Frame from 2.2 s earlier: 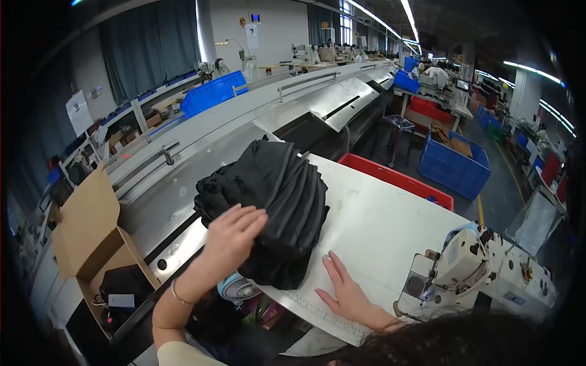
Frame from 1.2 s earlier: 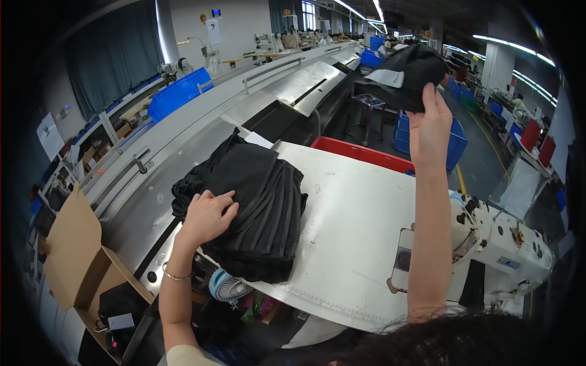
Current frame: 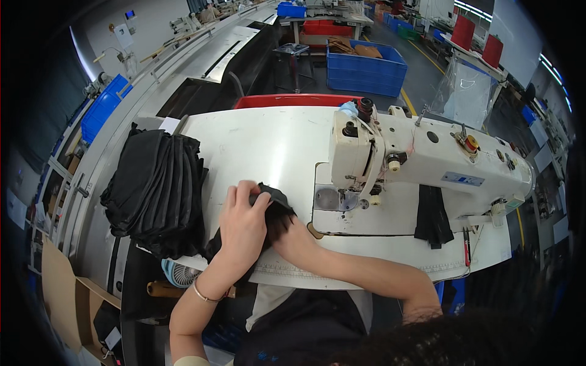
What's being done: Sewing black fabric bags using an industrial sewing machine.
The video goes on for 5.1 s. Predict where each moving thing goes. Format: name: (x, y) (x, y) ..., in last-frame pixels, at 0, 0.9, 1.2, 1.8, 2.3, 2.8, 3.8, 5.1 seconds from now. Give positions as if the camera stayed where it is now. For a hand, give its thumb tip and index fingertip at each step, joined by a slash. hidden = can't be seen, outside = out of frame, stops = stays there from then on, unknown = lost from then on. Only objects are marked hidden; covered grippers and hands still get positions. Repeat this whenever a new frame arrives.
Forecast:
black fabric bag piece with white label: (261, 215) (303, 234) (289, 236) (302, 209) stops
black zipper strip: hidden hidden hidden hidden (462, 258) (368, 281) (322, 312) (342, 251)
left hand: (265, 202)/(267, 193) (323, 185)/(329, 176) (306, 200)/(316, 190) (332, 241)/(344, 231) (409, 234)/(426, 219) (358, 276)/(364, 269) (299, 329)/(305, 323) (318, 234)/(330, 222)
right hand: (283, 245)/(276, 228) (330, 253)/(324, 244) (337, 258)/(334, 247) (424, 184)/(425, 180) (465, 263)/(456, 260) (369, 281)/(373, 266) (340, 329)/(339, 311) (355, 249)/(352, 244)

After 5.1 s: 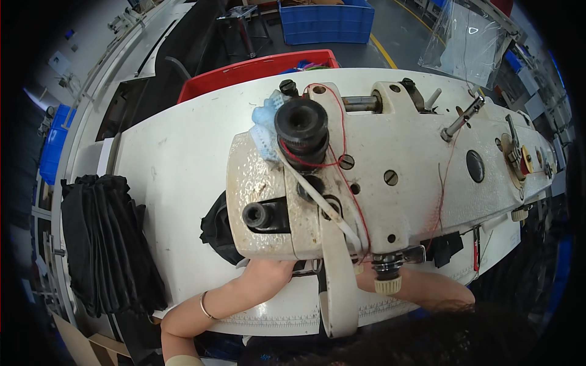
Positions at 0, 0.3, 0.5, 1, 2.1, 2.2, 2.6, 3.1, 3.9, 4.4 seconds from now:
black fabric bag piece with white label: (220, 229) (220, 229) (220, 229) (220, 229) (220, 229) (220, 229) (222, 220) (224, 222) (226, 237) (224, 243)
black zipper strip: (321, 279) (315, 289) (316, 293) (317, 294) (318, 297) (318, 298) (317, 295) (316, 292) (316, 302) (316, 302)
right hand: (339, 270)/(334, 264) (328, 282)/(320, 275) (322, 285)/(315, 282) (324, 285)/(319, 284) (331, 272)/(320, 263) (320, 276)/(314, 265) (326, 264)/(313, 248) (342, 259)/(331, 252) (332, 276)/(324, 269) (334, 278)/(333, 273)

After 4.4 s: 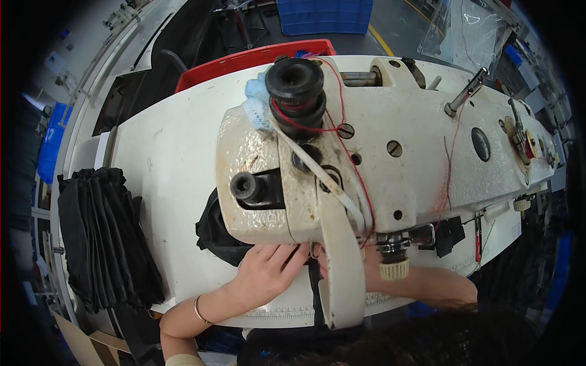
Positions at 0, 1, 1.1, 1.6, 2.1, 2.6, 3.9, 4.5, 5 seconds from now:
black fabric bag piece with white label: (220, 231) (222, 231) (221, 231) (221, 229) (219, 232) (215, 220) (214, 222) (216, 227) (214, 210)
left hand: (289, 263)/(303, 244) (289, 264)/(304, 241) (289, 265)/(305, 242) (293, 262)/(306, 243) (289, 263)/(303, 244) (282, 233)/(289, 220) (277, 257)/(298, 240) (283, 262)/(301, 242) (287, 253)/(298, 235)
right hand: (334, 267)/(333, 262) (319, 271)/(328, 259) (320, 273)/(329, 261) (318, 274)/(330, 263) (319, 272)/(328, 258) (323, 271)/(333, 266) (316, 272)/(321, 249) (317, 274)/(321, 249) (322, 260)/(315, 248)

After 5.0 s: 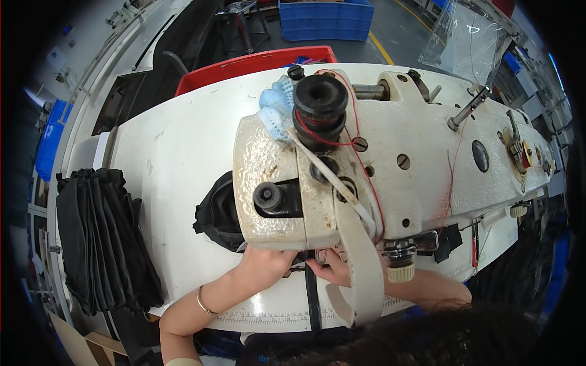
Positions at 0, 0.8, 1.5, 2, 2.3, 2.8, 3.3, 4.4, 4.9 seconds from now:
black fabric bag piece with white label: (220, 215) (219, 211) (225, 217) (220, 222) (215, 224) (214, 238) (217, 249) (250, 239) (251, 214)
black zipper strip: (312, 295) (313, 293) (315, 285) (312, 290) (313, 301) (315, 299) (315, 301) (317, 282) (315, 285)
left hand: (288, 258)/(299, 241) (291, 243)/(306, 228) (289, 264)/(295, 247) (285, 256)/(289, 241) (277, 260)/(295, 243) (283, 273)/(296, 262) (294, 275)/(304, 261) (282, 299)/(274, 296) (247, 219)/(235, 228)
right hand: (321, 266)/(315, 254) (321, 260)/(304, 247) (340, 247)/(337, 242) (328, 263)/(325, 258) (323, 257)/(320, 253) (341, 285)/(335, 277) (335, 286)/(321, 267) (324, 325)/(308, 313) (313, 365)/(307, 324)

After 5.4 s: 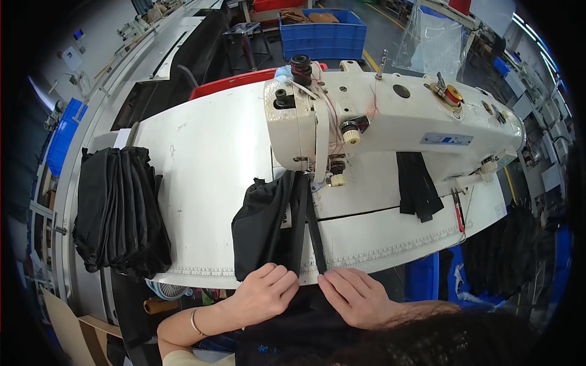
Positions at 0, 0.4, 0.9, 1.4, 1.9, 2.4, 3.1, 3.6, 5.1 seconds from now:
black fabric bag piece with white label: (268, 224) (272, 214) (275, 225) (244, 179) (276, 231) stops
black zipper strip: (316, 235) (313, 230) (313, 234) (312, 231) (314, 245) stops
left hand: (284, 290)/(291, 281) (293, 288)/(289, 279) (290, 299)/(290, 292) (210, 149)/(216, 151) (297, 290)/(308, 277) (294, 291)/(303, 280) (297, 290)/(306, 277) stops
right hand: (338, 294)/(327, 276) (332, 299)/(321, 285) (332, 299)/(323, 283) (333, 297)/(325, 284) (330, 301)/(323, 287) (331, 302)/(323, 287) (330, 304)/(323, 288) (330, 306)/(323, 289) (330, 309)/(325, 290)

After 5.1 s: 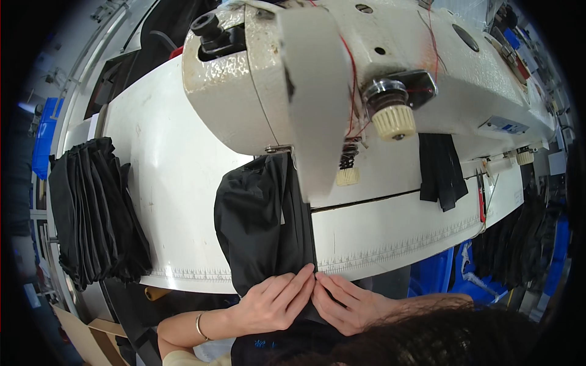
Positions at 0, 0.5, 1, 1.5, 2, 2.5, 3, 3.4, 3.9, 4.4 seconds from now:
black fabric bag piece with white label: (264, 222) (264, 227) (227, 191) (226, 191) (225, 191) (225, 191) (210, 118) (226, 183) (197, 199) (192, 202)
black zipper strip: (310, 238) (310, 226) (304, 223) (302, 221) (336, 263) (306, 219) (348, 279) (295, 254) (282, 241) (304, 239)
left hand: (293, 295)/(305, 277) (293, 280)/(305, 260) (281, 209)/(294, 193) (275, 214)/(291, 197) (283, 216)/(289, 199) (268, 220)/(296, 194) (272, 189)/(281, 173) (272, 225)/(283, 188) (232, 222)/(235, 192) (275, 206)/(274, 187)
right hand: (331, 313)/(325, 292) (323, 285)/(320, 269) (330, 223)/(324, 215) (331, 226)/(323, 214) (331, 223)/(328, 218) (333, 185)/(334, 181) (320, 201)/(311, 193) (316, 252)/(295, 238) (273, 197)/(274, 202) (300, 228)/(288, 225)

